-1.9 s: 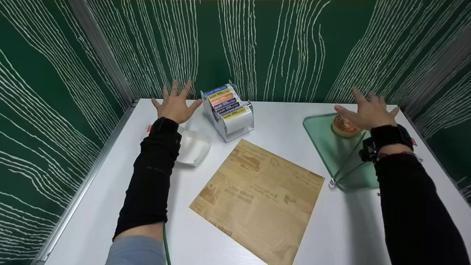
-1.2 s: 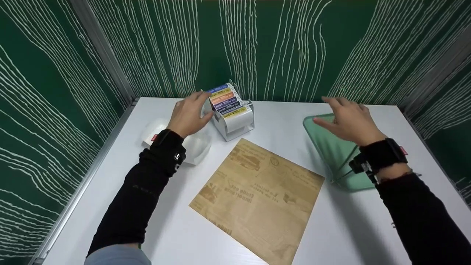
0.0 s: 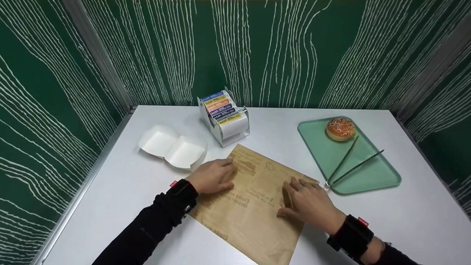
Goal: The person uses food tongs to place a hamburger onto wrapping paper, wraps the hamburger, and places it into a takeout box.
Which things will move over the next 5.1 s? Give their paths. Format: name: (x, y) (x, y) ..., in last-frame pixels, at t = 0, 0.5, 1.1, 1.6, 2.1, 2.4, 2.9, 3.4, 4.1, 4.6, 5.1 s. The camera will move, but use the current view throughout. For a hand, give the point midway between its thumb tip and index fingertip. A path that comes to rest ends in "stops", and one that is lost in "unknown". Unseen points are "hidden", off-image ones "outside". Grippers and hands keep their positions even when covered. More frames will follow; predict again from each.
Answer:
green plastic tray: (349, 155) (349, 155) (349, 155) (352, 154) (342, 153) (336, 153) stops
metal food tongs: (350, 164) (350, 164) (350, 164) (350, 164) (350, 164) (350, 164) (350, 164) (350, 164) (334, 158) (333, 156) (338, 156)
left hand: (244, 176) (241, 185) (238, 195) (237, 195) (236, 196) (234, 197) (252, 184) (306, 178) (315, 175) (323, 171) (329, 174)
right hand: (291, 196) (294, 196) (295, 182) (330, 157) (321, 155) (313, 154) (331, 165) (342, 180) (341, 179) (345, 167) (346, 163)

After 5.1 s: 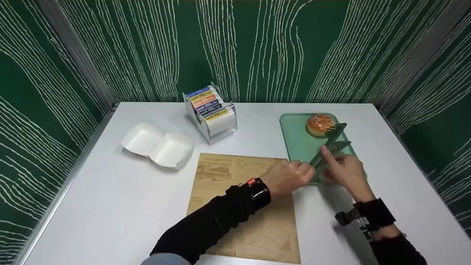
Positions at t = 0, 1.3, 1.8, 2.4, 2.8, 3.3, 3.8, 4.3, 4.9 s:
metal food tongs: (325, 153) (343, 136) (347, 136) (341, 139) (340, 139) (342, 138) (336, 139) (309, 149) (265, 169)
sesame bun hamburger: (319, 124) (319, 124) (319, 124) (319, 124) (318, 124) (318, 124) (310, 126) (283, 141) (246, 175)
left hand: (316, 168) (297, 181) (262, 186) (246, 199) (244, 198) (239, 200) (239, 197) (225, 201) (226, 202)
right hand: (332, 156) (354, 141) (360, 143) (354, 147) (353, 145) (356, 145) (352, 150) (332, 165) (300, 188)

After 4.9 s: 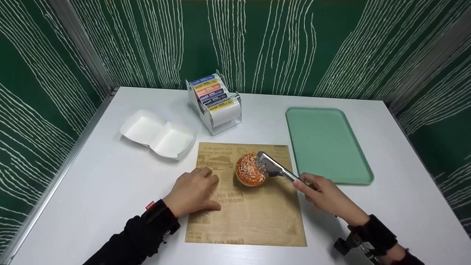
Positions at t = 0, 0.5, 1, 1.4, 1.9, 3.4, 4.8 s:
brown printed wrapping paper: (245, 191) (245, 191) (245, 191) (245, 191) (245, 191) (245, 191) (245, 203)
metal food tongs: (287, 174) (280, 179) (281, 179) (285, 176) (297, 157) (335, 138) (336, 142)
sesame bun hamburger: (251, 170) (243, 177) (242, 178) (243, 182) stops
left hand: (227, 196) (228, 196) (228, 196) (228, 196) (227, 197) (228, 196) (216, 156)
right hand: (305, 186) (296, 190) (300, 190) (303, 187) (314, 166) (342, 143) unknown

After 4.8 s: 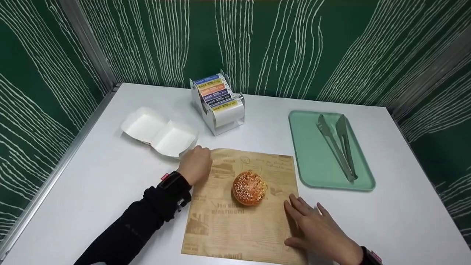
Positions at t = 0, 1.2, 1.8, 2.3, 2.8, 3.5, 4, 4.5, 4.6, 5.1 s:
left hand: (217, 157) (231, 155) (258, 184) (258, 187) (258, 187) (256, 187) (255, 180) (254, 187) stops

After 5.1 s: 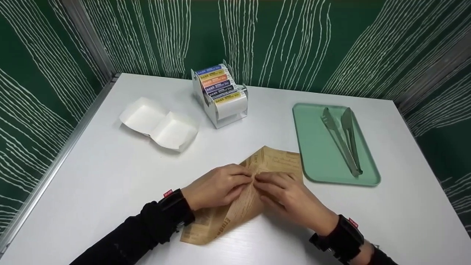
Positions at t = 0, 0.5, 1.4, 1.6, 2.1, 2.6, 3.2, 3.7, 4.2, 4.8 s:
right hand: (267, 190) (298, 157) (294, 156) (293, 153) (303, 145) (304, 151) (287, 148) (272, 166) (272, 170) (297, 180)

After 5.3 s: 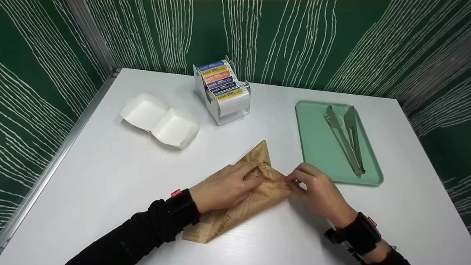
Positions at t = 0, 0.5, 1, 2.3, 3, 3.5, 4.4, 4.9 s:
brown printed wrapping paper: (247, 197) (245, 198) (245, 199) (236, 195) (234, 197) stops
left hand: (268, 183) (268, 183) (265, 179) (264, 145) (259, 148) (262, 148) (255, 143) (257, 169)
right hand: (297, 182) (285, 186) (280, 180) (270, 180) (267, 184) (259, 178) stops

